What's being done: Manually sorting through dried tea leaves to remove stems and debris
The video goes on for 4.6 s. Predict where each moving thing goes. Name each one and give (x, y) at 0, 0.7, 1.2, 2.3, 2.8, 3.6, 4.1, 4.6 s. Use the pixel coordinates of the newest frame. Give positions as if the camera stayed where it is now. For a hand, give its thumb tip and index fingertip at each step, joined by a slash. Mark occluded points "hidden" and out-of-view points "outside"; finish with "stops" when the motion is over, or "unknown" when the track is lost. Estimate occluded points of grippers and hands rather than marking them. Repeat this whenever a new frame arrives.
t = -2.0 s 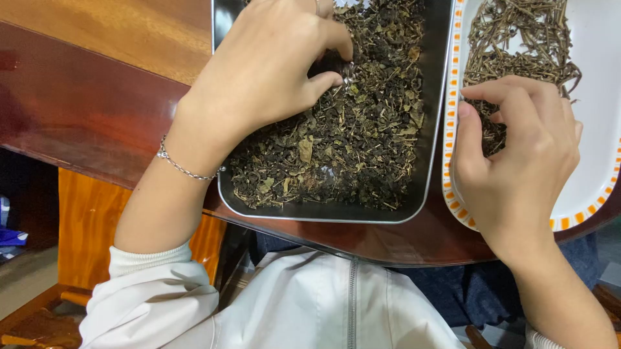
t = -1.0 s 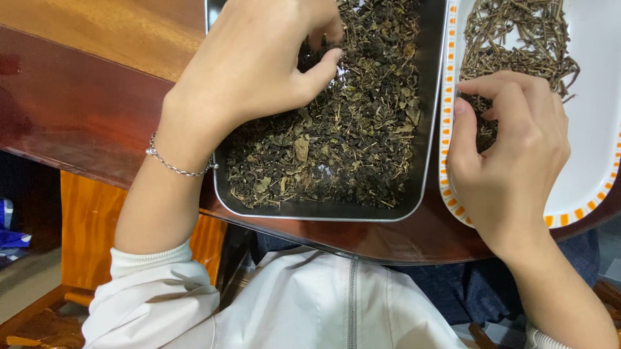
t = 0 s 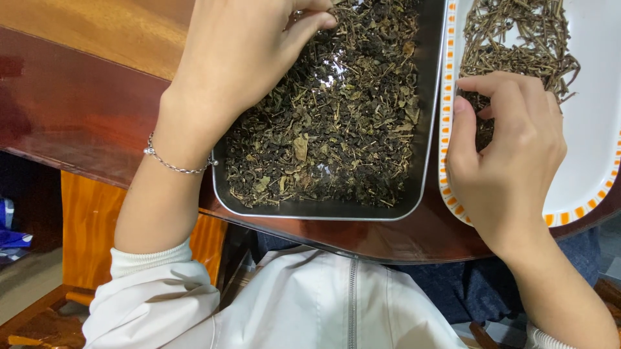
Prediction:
left hand: (326, 20)/(316, 17) (333, 64)/(337, 55) (333, 81)/(339, 67) (342, 73)/(340, 64) (321, 25)/(314, 47) (310, 78)/(306, 73) (331, 52)/(324, 66) (299, 32)/(292, 45)

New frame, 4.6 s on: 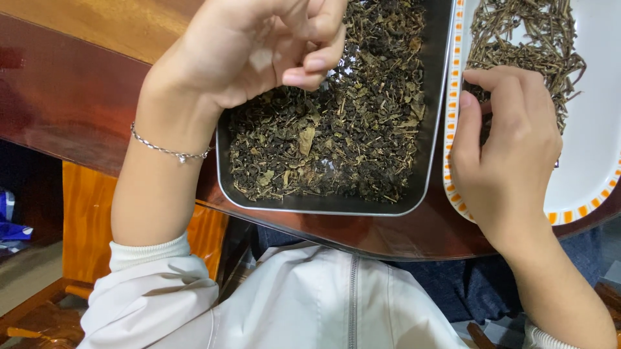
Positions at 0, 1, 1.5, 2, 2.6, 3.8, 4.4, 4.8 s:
small bunch of tea stems: hidden hidden hidden (327, 85) (309, 22) (294, 8) (318, 61) (325, 56)
left hand: (312, 23)/(303, 37) (249, 71)/(311, 72) unknown
right hand: (472, 96)/(469, 82) (335, 94)/(323, 87) (314, 87)/(307, 80) (344, 71)/(344, 71) (340, 45)/(346, 32) (366, 113)/(361, 106) (357, 71)/(347, 61) (362, 48)/(360, 48)

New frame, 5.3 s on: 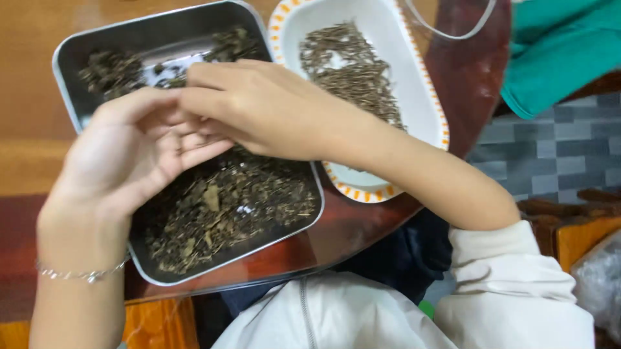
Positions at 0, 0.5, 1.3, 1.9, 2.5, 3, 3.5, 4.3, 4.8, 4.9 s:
small bunch of tea stems: hidden hidden (169, 129) (174, 131) (176, 134) (180, 141) (180, 136) (184, 138) stops
left hand: (176, 99)/(201, 107) (118, 60)/(83, 117) (143, 99)/(175, 96) (156, 108)/(181, 106) (155, 105)/(207, 100) (157, 104)/(213, 106) (160, 106)/(206, 100) (164, 103)/(228, 98) (173, 104)/(229, 98) (174, 106)/(232, 99)
right hand: (205, 126)/(200, 120) (240, 185)/(247, 179) (249, 174)/(252, 167) (244, 187)/(245, 173) (241, 140)/(237, 150) (235, 142)/(230, 147) (242, 177)/(245, 175) (253, 201)/(256, 175) (251, 183)/(241, 183) (248, 183)/(242, 180)

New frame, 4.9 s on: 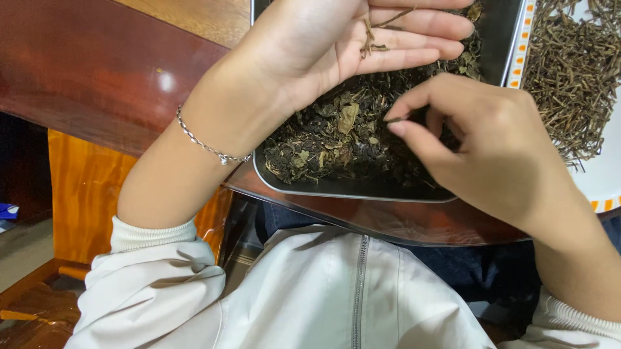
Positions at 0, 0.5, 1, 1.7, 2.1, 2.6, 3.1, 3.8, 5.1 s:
small bunch of tea stems: (375, 35) (379, 45) (388, 72) (389, 72) (386, 77) (379, 38) stops
dark curled tea leaf piece: (393, 120) (428, 105) (434, 77) (460, 70) (456, 52) hidden hidden hidden hidden
left hand: outside/(457, 7) outside/(463, 19) (437, 8)/(438, 46) (440, 3)/(453, 47) (457, 41)/(463, 62) outside/(436, 7) outside/(436, 7) outside/(443, 6) outside/(437, 11)
right hand: (398, 125)/(394, 119) (435, 106)/(427, 101) (428, 63)/(445, 58) (448, 62)/(459, 51) (458, 47)/(468, 48) (450, 121)/(433, 99) (417, 146)/(422, 138) (428, 143)/(422, 126) (384, 138)/(394, 135)

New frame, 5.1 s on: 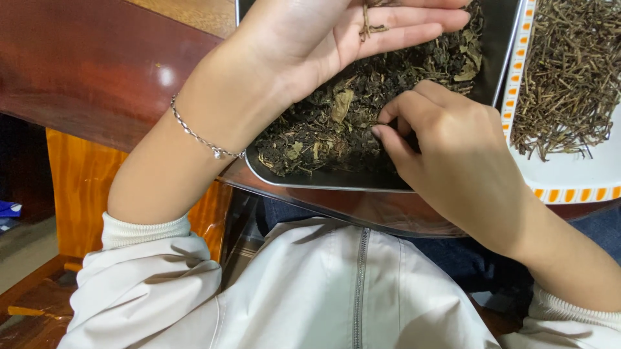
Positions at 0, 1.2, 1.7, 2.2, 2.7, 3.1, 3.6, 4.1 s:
small bunch of tea stems: (370, 22) (387, 62) (380, 69) (386, 62) (381, 25) (383, 22) (386, 27) (392, 56)
dark tea leaf fragment: hidden (401, 57) (401, 62) (418, 61) (388, 119) hidden hidden hidden
left hand: outside outside/(455, 41) (432, 1)/(446, 24) (427, 8)/(447, 60) outside outside outside outside/(451, 27)
right hand: (382, 128)/(392, 125) (443, 76)/(462, 42) (415, 54)/(416, 56) (434, 57)/(441, 63) (402, 122)/(402, 115) (389, 129)/(396, 123) (452, 93)/(444, 99) (435, 56)/(450, 56)

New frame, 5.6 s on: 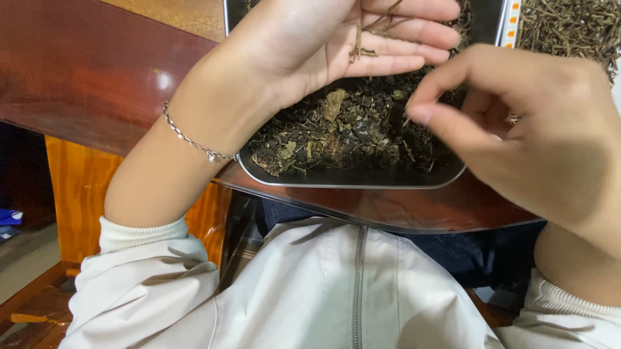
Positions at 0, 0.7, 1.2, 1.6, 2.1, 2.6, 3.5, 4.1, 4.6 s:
left hand: outside/(448, 16) outside/(454, 19) outside/(448, 17) outside/(449, 19) outside/(449, 10) outside/(444, 4) outside/(442, 7) (536, 54)/(562, 94) unknown
right hand: (416, 105)/(420, 107) (448, 153)/(424, 166) (437, 144)/(435, 161) (410, 101)/(412, 98) (410, 90)/(416, 110) (407, 136)/(403, 134) (409, 130)/(408, 130) (504, 162)/(504, 175) unknown

